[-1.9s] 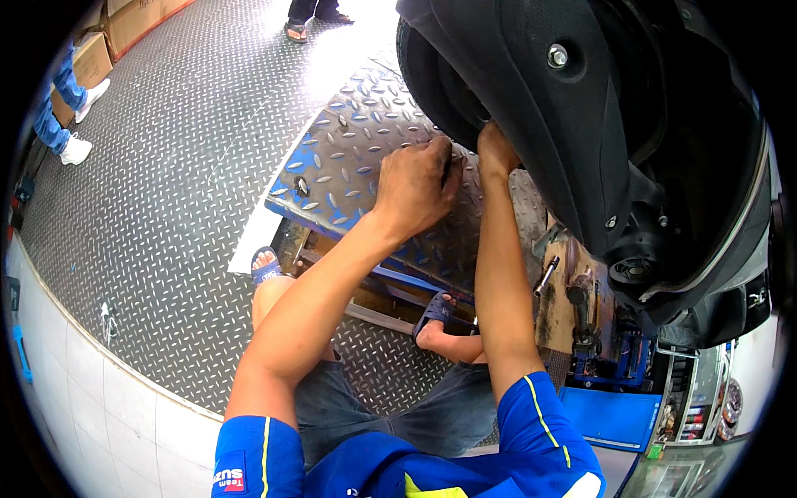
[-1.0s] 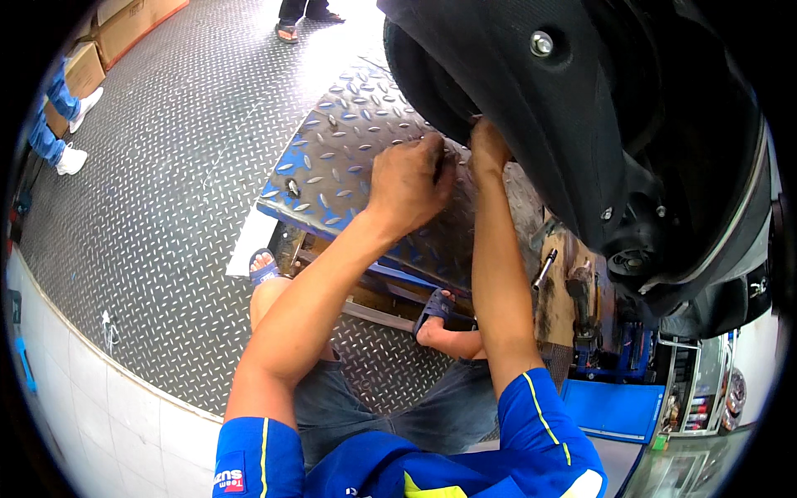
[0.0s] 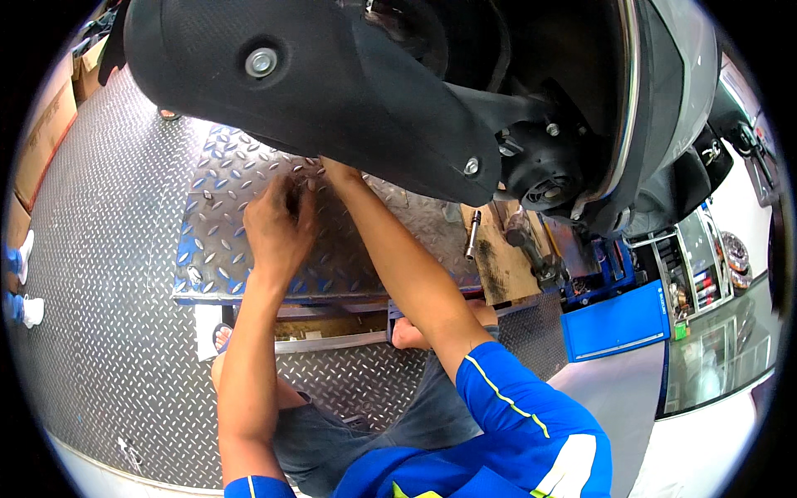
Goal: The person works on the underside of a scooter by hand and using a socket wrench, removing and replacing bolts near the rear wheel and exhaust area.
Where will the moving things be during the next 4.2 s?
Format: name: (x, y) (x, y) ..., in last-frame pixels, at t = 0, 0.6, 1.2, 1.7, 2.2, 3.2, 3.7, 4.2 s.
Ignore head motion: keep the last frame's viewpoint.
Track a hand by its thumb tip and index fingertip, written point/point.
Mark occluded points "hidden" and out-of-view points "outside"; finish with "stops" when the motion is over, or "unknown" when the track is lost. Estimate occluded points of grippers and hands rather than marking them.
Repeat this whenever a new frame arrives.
left hand: (309, 181)/(295, 196) (312, 182)/(298, 198) (363, 235)/(335, 243) (349, 381)/(337, 358) (345, 365)/(331, 351) (358, 362)/(347, 348) stops
right hand: (316, 125)/(320, 124) (311, 120)/(316, 118) (399, 259)/(400, 257) (402, 345)/(402, 332) (366, 356)/(361, 340) (375, 357)/(373, 345) (384, 359)/(381, 347) (388, 358)/(385, 345)

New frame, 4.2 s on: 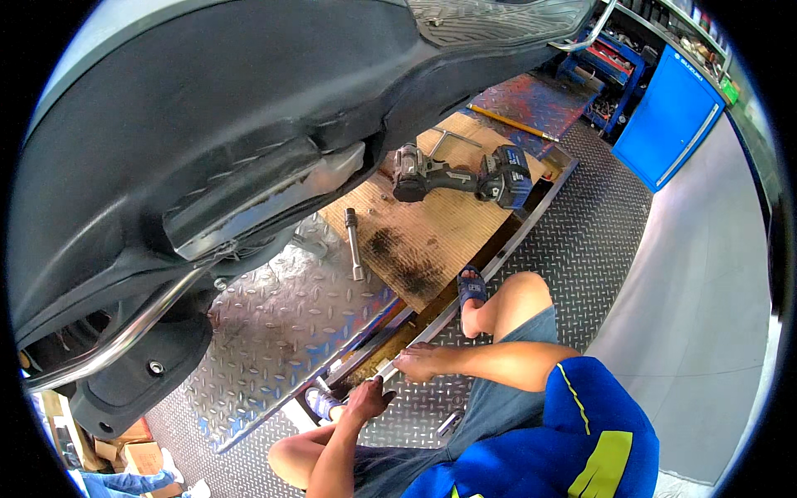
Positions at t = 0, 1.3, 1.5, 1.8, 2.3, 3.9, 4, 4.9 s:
cordless impact wrench: (458, 179) (456, 170) (454, 186) (395, 311) (253, 354) (257, 360) stops
left hand: (395, 394)/(380, 388) (397, 377)/(385, 373) (394, 374)/(382, 369) (400, 378)/(385, 369) (389, 369)/(373, 358) (389, 373)/(376, 365) (389, 373)/(375, 366) (371, 348)/(391, 354)
right hand: (410, 379)/(404, 367) (444, 184)/(433, 147) (450, 202)/(433, 166) (423, 325)/(363, 292) (264, 374)/(230, 359) (378, 198)/(380, 185) (379, 197)/(381, 186) (369, 379)/(363, 368)

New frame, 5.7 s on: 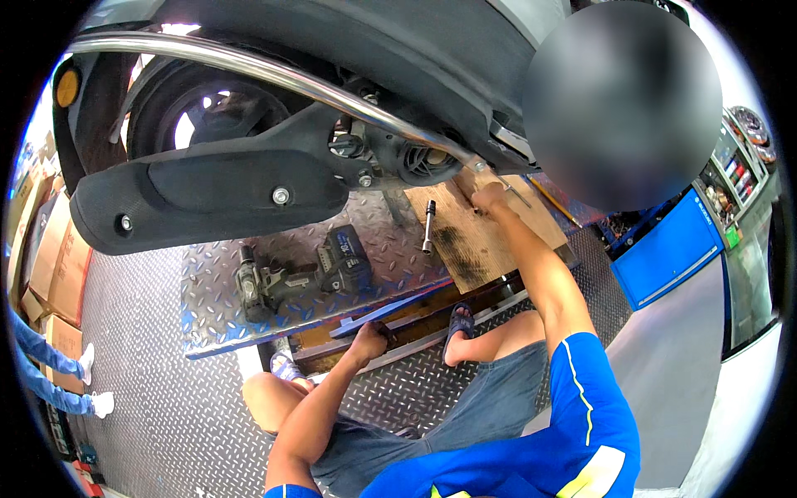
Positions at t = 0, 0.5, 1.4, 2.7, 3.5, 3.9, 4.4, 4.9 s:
T-handle socket wrench: (498, 187) (492, 199) (478, 338) (436, 356) (485, 318) (511, 303) (501, 315) (485, 284)
left hand: (384, 339)/(390, 340) (386, 338)/(389, 340) (397, 331)/(397, 333) (335, 341)/(343, 345) (434, 289)/(447, 293) (497, 290)/(491, 286) (479, 288)/(473, 288) (482, 271)/(466, 256)
right hand: (473, 200)/(482, 201) (489, 187)/(491, 192) (479, 346)/(467, 331) (441, 348)/(429, 345) (458, 316)/(447, 330) (457, 291)/(441, 301) (453, 327)/(464, 295) (472, 301)/(473, 296)

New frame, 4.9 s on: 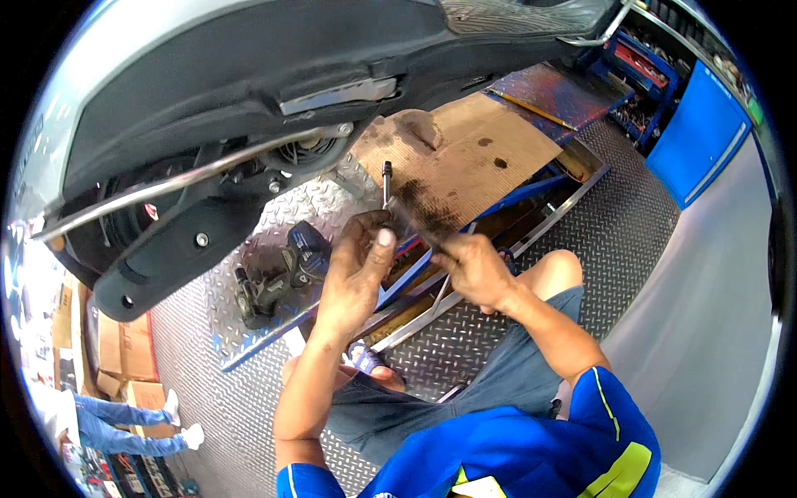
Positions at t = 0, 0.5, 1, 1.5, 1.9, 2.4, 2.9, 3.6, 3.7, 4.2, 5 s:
T-handle socket wrench: (427, 240) (465, 165) (439, 137) (435, 128) (417, 128) (413, 114) stops
left hand: (394, 235)/(391, 218) (448, 313)/(434, 305) (421, 314)/(423, 305) (411, 323)/(402, 305) (411, 321)/(400, 307) (400, 321)/(389, 311) (402, 318)/(390, 312) stops
right hand: (438, 258)/(439, 251) (465, 175)/(474, 174) (436, 148)/(453, 149) (426, 133)/(442, 131) (413, 132)/(426, 136) (407, 115)/(415, 114) (403, 112)/(410, 113) (406, 100)/(410, 103) (405, 102)/(407, 103) (407, 103)/(411, 103) (405, 99)/(409, 94)

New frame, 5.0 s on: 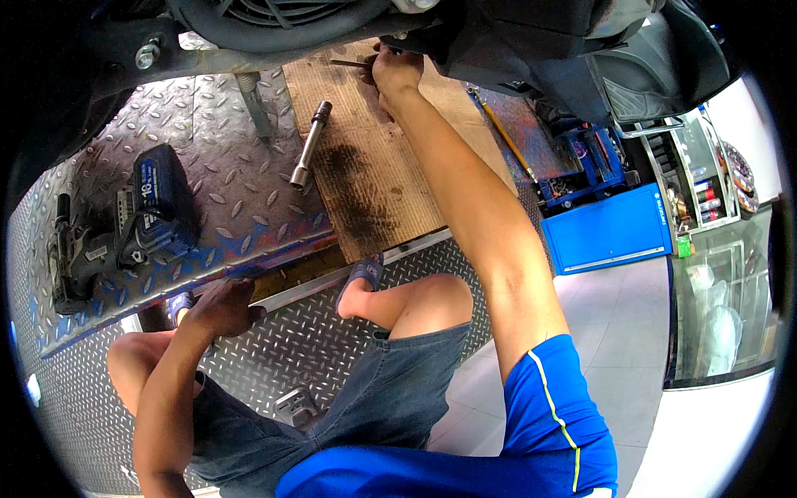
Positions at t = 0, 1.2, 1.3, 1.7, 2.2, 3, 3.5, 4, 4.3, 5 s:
T-handle socket wrench: (371, 63) (364, 59) (349, 57) (365, 66) (337, 70) (363, 63) (376, 60) (357, 58) (366, 56) (365, 64)
left hand: (261, 313)/(247, 298) (259, 313)/(244, 295) (257, 314)/(241, 297) (262, 313)/(253, 287) (260, 403)/(244, 361) (277, 321)/(271, 305) (228, 344)/(218, 325) (95, 361)/(88, 351) (128, 454)/(121, 453) (215, 496)/outside
right hand: (378, 44)/(387, 43) (375, 36)/(372, 40) (371, 33)/(366, 38) (380, 48)/(384, 48) (353, 54)/(362, 55) (366, 56)/(379, 44) (386, 41)/(390, 40) (366, 38)/(370, 36) (370, 37)/(373, 38) (374, 43)/(371, 47)

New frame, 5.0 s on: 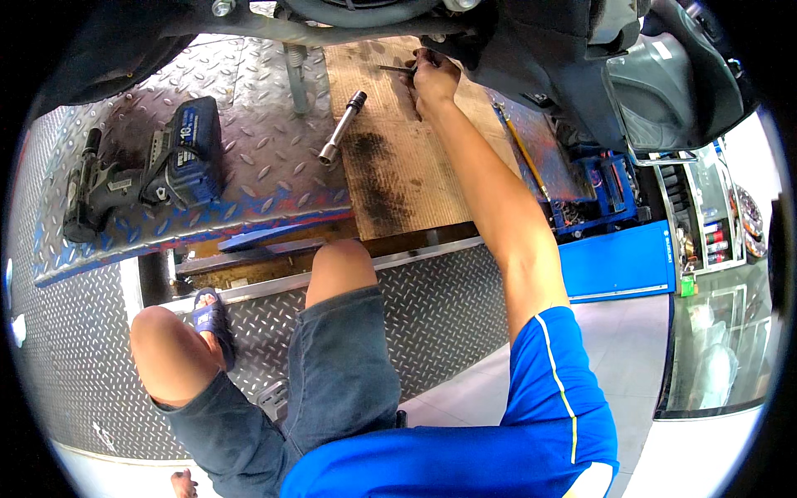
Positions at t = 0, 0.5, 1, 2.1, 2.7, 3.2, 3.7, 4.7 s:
T-handle socket wrench: (411, 67) (428, 66) (410, 65) (413, 80) (427, 111) (413, 185) (325, 204) (346, 198)
left hand: (182, 463)/(185, 470) (169, 440)/(170, 448) (181, 454)/(183, 461) (166, 419)/(165, 424) (175, 310)/(168, 307) (169, 247)/(159, 247) (156, 248)/(147, 247) (132, 354)/(128, 346)
right hand: (422, 49)/(418, 53) (430, 47)/(427, 50) (421, 48)/(418, 49) (405, 78)/(403, 86) (425, 128)/(424, 140) (418, 213)/(416, 212) (340, 230)/(343, 216) (353, 248)/(361, 240)

